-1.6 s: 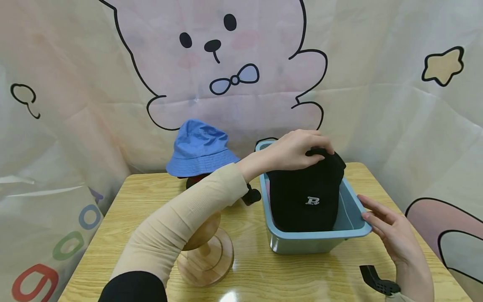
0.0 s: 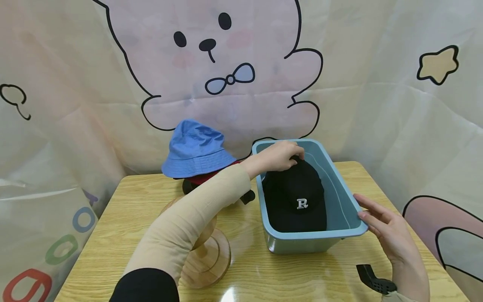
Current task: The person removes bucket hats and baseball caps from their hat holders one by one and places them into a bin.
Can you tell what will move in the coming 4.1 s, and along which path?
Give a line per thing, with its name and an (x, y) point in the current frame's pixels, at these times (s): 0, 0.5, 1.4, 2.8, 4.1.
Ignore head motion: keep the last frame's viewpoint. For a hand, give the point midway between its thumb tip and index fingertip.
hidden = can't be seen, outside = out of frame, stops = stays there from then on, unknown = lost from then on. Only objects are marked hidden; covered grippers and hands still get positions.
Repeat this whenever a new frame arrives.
left hand: (305, 162) (300, 163) (302, 162) (280, 118) (234, 120)

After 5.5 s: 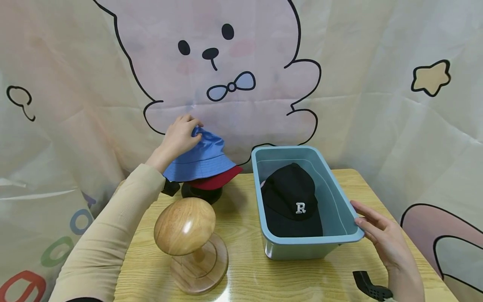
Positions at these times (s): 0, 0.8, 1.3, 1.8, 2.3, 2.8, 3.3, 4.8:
blue bucket hat: (201, 157) (200, 158) (200, 158) (199, 155) (199, 148) (200, 143) (202, 137) (248, 148)
left hand: (204, 130) (200, 129) (196, 127) (194, 122) (194, 114) (195, 107) (197, 100) (245, 99)

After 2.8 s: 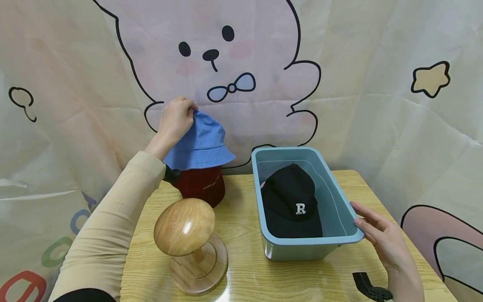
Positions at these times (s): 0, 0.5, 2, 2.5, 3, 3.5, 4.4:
blue bucket hat: (200, 143) (201, 137) (242, 145) (259, 151) (276, 156) (296, 160) (311, 178)
left hand: (195, 108) (197, 101) (245, 100) (266, 104) (287, 107) (308, 113) (323, 137)

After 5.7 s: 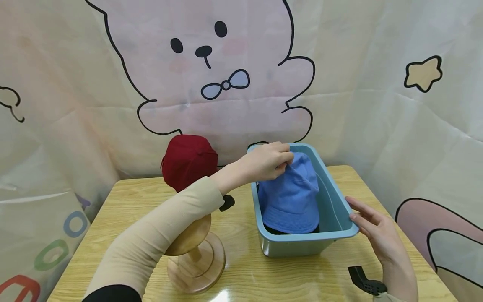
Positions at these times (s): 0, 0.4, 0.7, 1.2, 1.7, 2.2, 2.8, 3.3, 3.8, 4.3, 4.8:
left hand: (290, 164) (295, 170) (293, 177) (289, 182) (287, 186) (282, 193) (292, 184) (290, 171) (271, 151) (245, 146) (229, 148)

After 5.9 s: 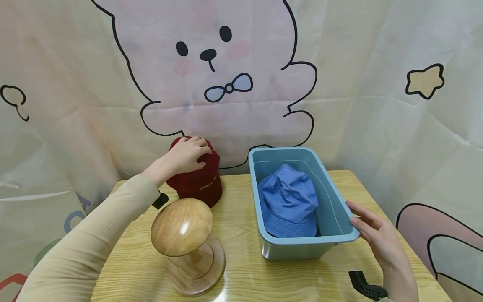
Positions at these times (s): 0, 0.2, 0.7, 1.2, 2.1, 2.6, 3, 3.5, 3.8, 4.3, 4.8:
red baseball cap: (197, 174) (196, 173) (195, 174) (195, 174) (199, 172) (199, 166) (202, 155) (211, 152) (214, 150) (215, 147) (219, 148)
left hand: (210, 159) (208, 159) (208, 159) (208, 158) (204, 142) (202, 131) (206, 119) (215, 115) (220, 113) (226, 108) (231, 105)

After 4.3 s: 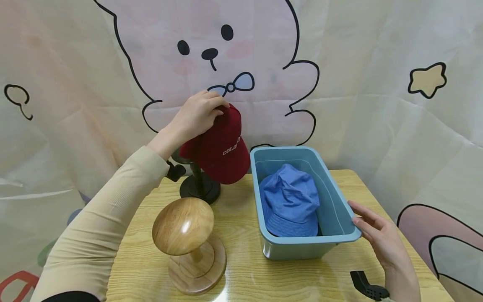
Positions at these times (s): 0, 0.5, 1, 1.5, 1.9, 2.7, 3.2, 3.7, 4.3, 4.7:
red baseball cap: (219, 145) (225, 145) (231, 146) (237, 149) (249, 152) (280, 167) (298, 183) (303, 194) (296, 201) (296, 200)
left hand: (228, 107) (233, 104) (241, 103) (253, 106) (265, 110) (298, 126) (318, 145) (323, 160) (315, 170) (314, 167)

